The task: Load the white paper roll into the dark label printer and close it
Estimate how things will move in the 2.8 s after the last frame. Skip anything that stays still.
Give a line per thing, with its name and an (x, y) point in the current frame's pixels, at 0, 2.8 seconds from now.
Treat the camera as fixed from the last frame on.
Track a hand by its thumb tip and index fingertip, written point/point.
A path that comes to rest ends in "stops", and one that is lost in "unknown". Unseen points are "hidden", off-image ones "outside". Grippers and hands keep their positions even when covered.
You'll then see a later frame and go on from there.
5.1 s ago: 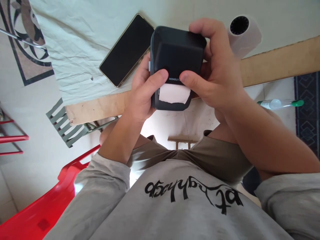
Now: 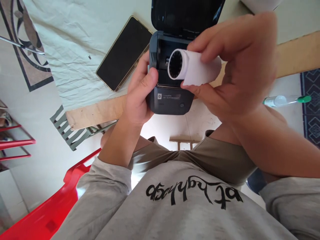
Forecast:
white paper roll with black core: (194, 67) (177, 83)
right hand: (185, 83)/(194, 63) (195, 67)/(203, 20)

